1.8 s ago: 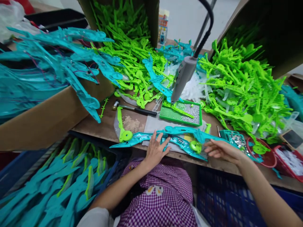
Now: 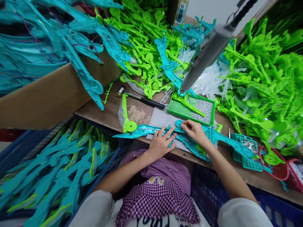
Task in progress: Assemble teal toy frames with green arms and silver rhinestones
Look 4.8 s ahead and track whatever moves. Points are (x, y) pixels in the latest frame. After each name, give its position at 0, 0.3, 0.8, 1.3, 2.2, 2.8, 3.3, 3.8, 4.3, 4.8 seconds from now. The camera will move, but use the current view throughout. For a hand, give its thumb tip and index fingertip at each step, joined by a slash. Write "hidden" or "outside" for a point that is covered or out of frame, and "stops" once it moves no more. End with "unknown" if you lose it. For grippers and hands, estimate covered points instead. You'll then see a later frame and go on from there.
teal plastic bow cover shell: (210, 134) (210, 134) (211, 132) (211, 134) (225, 138) (221, 122) (218, 107) (191, 128) (180, 129) (188, 121)
right hand: (181, 125)/(181, 127) (180, 128)/(180, 127) (194, 129)/(192, 121) (217, 131)/(217, 127) (203, 133)/(196, 131) unknown

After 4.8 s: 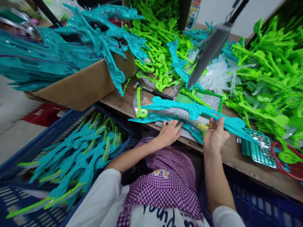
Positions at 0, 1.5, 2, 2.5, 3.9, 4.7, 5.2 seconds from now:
teal plastic bow cover shell: (194, 111) (192, 109) (194, 110) (192, 110) (192, 112) (194, 114) (194, 118)
right hand: (221, 118)/(219, 119) (213, 125)/(210, 125) (234, 115)/(232, 112) (228, 111)/(224, 110) (197, 114)/(194, 105) (200, 120)/(199, 115) (203, 124)/(198, 118)

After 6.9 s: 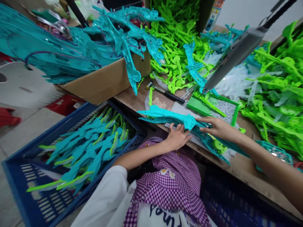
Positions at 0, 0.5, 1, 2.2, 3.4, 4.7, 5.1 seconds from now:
teal plastic bow cover shell: (189, 122) (188, 123) (196, 123) (214, 109) (210, 106) (210, 107) (213, 104)
left hand: (191, 137)/(193, 129) (190, 138)/(189, 132) (199, 133)/(207, 121) (216, 115)/(228, 108) (206, 110)/(233, 101) (206, 110)/(232, 102) (209, 109)/(235, 99)
right hand: (200, 128)/(193, 119) (198, 130)/(193, 119) (201, 128)/(198, 118) (233, 138)/(228, 135) (244, 114)/(244, 114) (242, 110)/(237, 111) (245, 109)/(244, 109)

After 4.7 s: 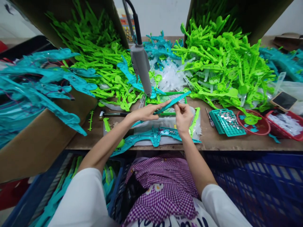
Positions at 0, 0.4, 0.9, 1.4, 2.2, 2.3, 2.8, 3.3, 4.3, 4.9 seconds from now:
teal plastic bow cover shell: (156, 112) (157, 108) (158, 112) (155, 118) (153, 117) (154, 114) (150, 113) (150, 113) (151, 115) (151, 117)
left hand: (157, 115)/(170, 99) (158, 113)/(170, 96) (160, 119)/(175, 105) (146, 117)/(151, 101) (170, 111)/(172, 111) (171, 109)/(173, 109) (174, 107)/(181, 104) (174, 107)/(183, 102) (176, 108)/(185, 103) (176, 110)/(185, 104)
right hand: (176, 104)/(176, 105) (177, 103)/(178, 101) (195, 106)/(198, 98) (196, 109)/(195, 109) (186, 117)/(185, 118) (183, 122)/(179, 122) (185, 106)/(185, 105) (182, 106)/(184, 109) (181, 105)/(184, 108) (189, 108)/(191, 109)

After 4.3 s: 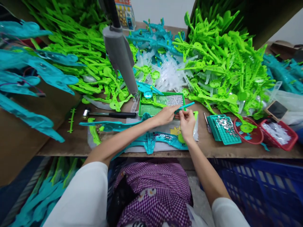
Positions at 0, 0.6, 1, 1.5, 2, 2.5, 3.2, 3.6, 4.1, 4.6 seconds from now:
teal plastic bow cover shell: (146, 120) (146, 121) (147, 123) (145, 123) (146, 147) (147, 146) (148, 145) (148, 144) (151, 140) (151, 140)
left hand: (174, 113)/(183, 108) (173, 115)/(184, 109) (181, 123)/(191, 118) (145, 151)/(158, 138) (99, 163)/(103, 149) (103, 163)/(109, 150) (108, 167)/(110, 151) (110, 166)/(109, 153) (140, 144)/(141, 135) (141, 145)/(140, 137)
right hand: (180, 111)/(183, 114) (189, 116)/(190, 116) (190, 116)/(190, 118) (193, 124)/(193, 120) (190, 141)/(192, 132) (188, 144)/(191, 134) (186, 150)/(187, 139) (189, 152)/(186, 144) (186, 150)/(185, 142) (155, 133)/(150, 125)

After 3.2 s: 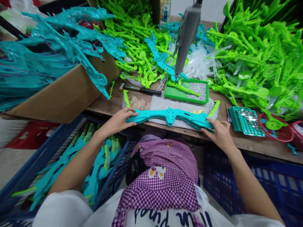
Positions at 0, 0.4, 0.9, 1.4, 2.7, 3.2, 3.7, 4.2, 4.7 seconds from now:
gray electric screwdriver: (187, 39) (187, 39) (187, 39) (187, 39) (203, 49) (204, 51) (205, 52) (211, 48) (205, 49)
left hand: (138, 123)/(138, 115) (139, 124)/(138, 116) (162, 117)/(163, 110) (162, 117)/(162, 111) (163, 115)/(165, 111) stops
right hand: (203, 129)/(206, 119) (207, 130)/(205, 123) (204, 127)/(204, 120) (185, 96)/(180, 92) (194, 54)/(192, 61) (195, 56)/(194, 62) (198, 56)/(195, 62) (202, 52)/(199, 58) (197, 52)/(194, 59)

